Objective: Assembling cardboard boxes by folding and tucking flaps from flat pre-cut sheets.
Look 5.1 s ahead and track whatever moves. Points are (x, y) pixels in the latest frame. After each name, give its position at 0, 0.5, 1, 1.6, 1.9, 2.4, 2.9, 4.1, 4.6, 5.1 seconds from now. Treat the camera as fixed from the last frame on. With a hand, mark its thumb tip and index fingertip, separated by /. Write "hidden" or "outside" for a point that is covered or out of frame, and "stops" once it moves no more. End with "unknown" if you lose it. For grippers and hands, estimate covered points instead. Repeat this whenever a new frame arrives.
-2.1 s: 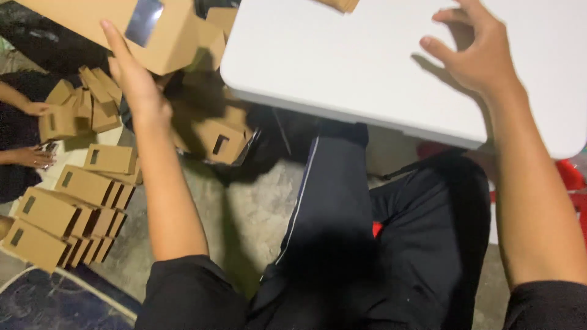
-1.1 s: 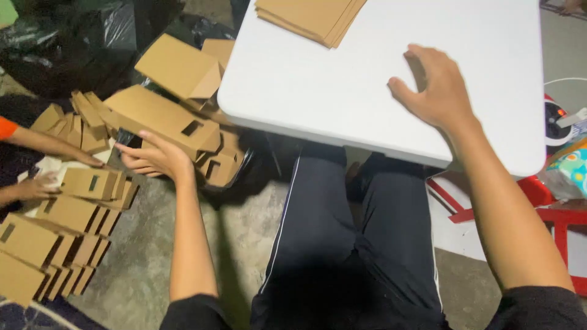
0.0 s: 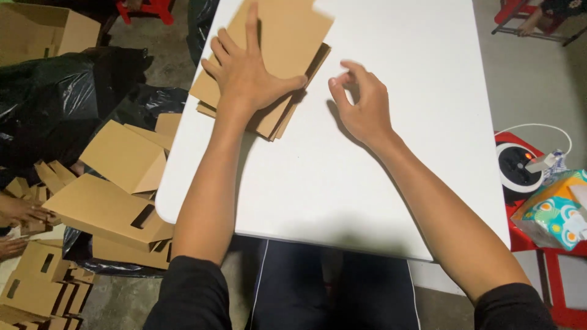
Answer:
brown cardboard box with window: (271, 50) (340, 96) (336, 98) (346, 89) (365, 88) (350, 95) (341, 94) (388, 134) (361, 164) (358, 157)
left hand: (309, 80)/(253, 7) (355, 120)/(315, 19) (348, 109)/(311, 20) (316, 96)/(320, 49) (317, 79)/(319, 50) (320, 69)/(325, 47) (338, 80)/(329, 43) (384, 155)/(405, 112) (355, 184)/(360, 98) (325, 193)/(358, 89)
right hand: (335, 81)/(339, 65) (341, 134)/(364, 39) (334, 118)/(374, 28) (322, 128)/(360, 35) (321, 124)/(360, 39) (320, 114)/(359, 36) (327, 113)/(358, 33) (393, 103)/(389, 89) (362, 203)/(381, 97) (356, 206)/(361, 94)

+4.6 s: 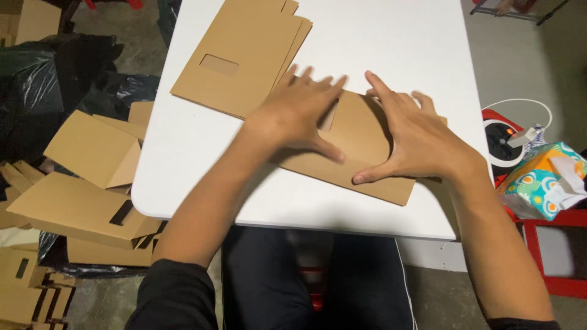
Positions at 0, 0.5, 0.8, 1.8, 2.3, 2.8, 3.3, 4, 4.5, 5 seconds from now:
brown cardboard box with window: (353, 142) (351, 131) (356, 111) (364, 110) (358, 113) (360, 115) (362, 115) (361, 114) (373, 125) (373, 124)
left hand: (346, 166)/(347, 75) (315, 177)/(346, 65) (324, 160)/(353, 42) (329, 147)/(326, 80) (341, 98)/(328, 68) (330, 104)/(326, 74) (337, 102)/(327, 75) (341, 101)/(318, 72) (347, 104)/(330, 85) (339, 104)/(330, 81)
right hand: (354, 185)/(370, 73) (347, 189)/(349, 70) (359, 167)/(351, 52) (348, 153)/(347, 93) (351, 134)/(347, 99) (336, 104)/(346, 72) (385, 95)/(404, 68) (351, 96)/(367, 72) (359, 103)/(373, 83) (399, 103)/(418, 71)

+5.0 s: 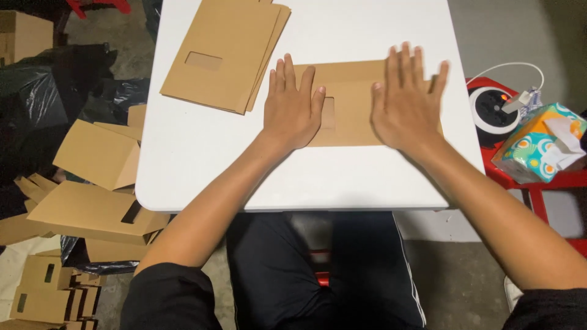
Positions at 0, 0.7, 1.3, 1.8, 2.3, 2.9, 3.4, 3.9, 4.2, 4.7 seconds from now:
brown cardboard box with window: (356, 104) (362, 98) (367, 102) (377, 9) outside (346, 12) outside (313, 6) (329, 13) (329, 27)
left hand: (320, 87)/(311, 66) (326, 87)/(319, 57) (349, 85)/(315, 55) (304, 11)/(288, 26) (294, 14)/outside (324, 54)/outside outside outside outside (272, 7)/outside
right hand: (377, 80)/(395, 46) (317, 88)/(334, 63) (422, 85)/(448, 50) (425, 78)/(459, 47) (354, 43)/outside (402, 13)/outside outside outside outside (366, 16)/outside

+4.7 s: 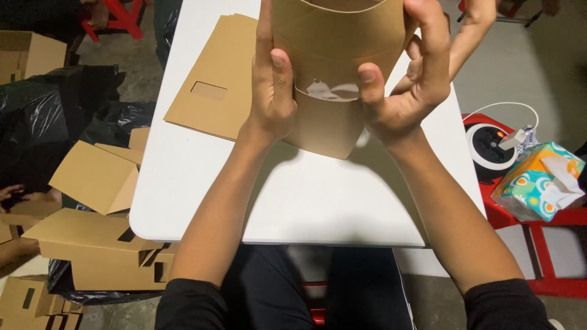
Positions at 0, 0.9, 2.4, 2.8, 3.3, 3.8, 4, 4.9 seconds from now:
brown cardboard box with window: (332, 73) (337, 63) (322, 76) (323, 72) (318, 62) (337, 57) (343, 59) (317, 57)
left hand: (279, 53)/outside (274, 62)/(255, 4) (256, 40)/outside (257, 46)/outside (253, 62)/(239, 3) (277, 72)/(274, 16) (282, 72)/(280, 18) (264, 57)/(249, 11)
right hand: (368, 67)/(405, 6) (370, 85)/(382, 55) (317, 113)/(383, 31) (326, 122)/(348, 69) (386, 55)/(384, 13) (404, 14)/(389, 29) (412, 13)/(399, 34) (348, 65)/(361, 64)

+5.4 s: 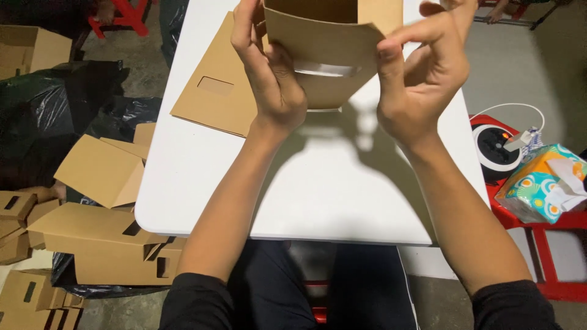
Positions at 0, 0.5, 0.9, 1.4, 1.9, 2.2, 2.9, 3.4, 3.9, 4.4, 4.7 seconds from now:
brown cardboard box with window: (328, 48) (356, 38) (362, 75) (355, 65) (351, 63) (352, 60) (352, 57) (371, 52) (364, 63) (356, 57) (357, 58)
left hand: (271, 46)/outside (317, 59)/outside (356, 98)/outside (367, 90)/outside (376, 104)/outside (373, 97)/outside (377, 88)/outside (350, 61)/outside (309, 46)/outside (311, 47)/outside (276, 43)/outside
right hand: (388, 47)/(384, 49) (345, 86)/outside (389, 73)/outside (390, 64)/(437, 5) (401, 95)/(391, 20) (379, 78)/(416, 11) (359, 88)/(427, 36) (431, 39)/(501, 4) (421, 45)/outside (392, 55)/(472, 2) (381, 89)/(481, 27)

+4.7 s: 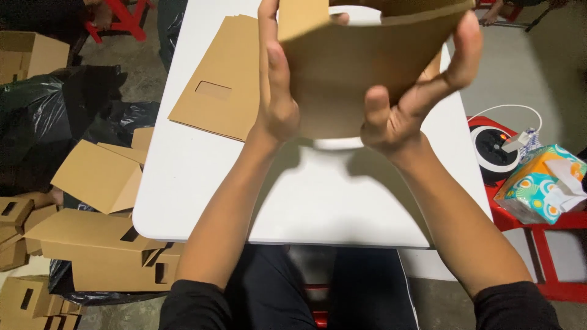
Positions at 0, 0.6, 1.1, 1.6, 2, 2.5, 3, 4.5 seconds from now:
brown cardboard box with window: (353, 62) (373, 91) (369, 61) (358, 61) (360, 57) (350, 57) (335, 70) (363, 59)
left hand: (271, 49)/outside (271, 136)/(305, 33) (299, 108)/outside (299, 114)/(317, 43) (302, 110)/(316, 38) (278, 68)/(291, 5) (263, 38)/outside (406, 37)/(381, 10)
right hand: (377, 93)/(476, 31) (414, 111)/(453, 14) (457, 98)/(413, 11) (388, 108)/(439, 45) (377, 110)/(417, 50) (347, 96)/(437, 46) (354, 72)/(406, 25) (390, 55)/(423, 1)

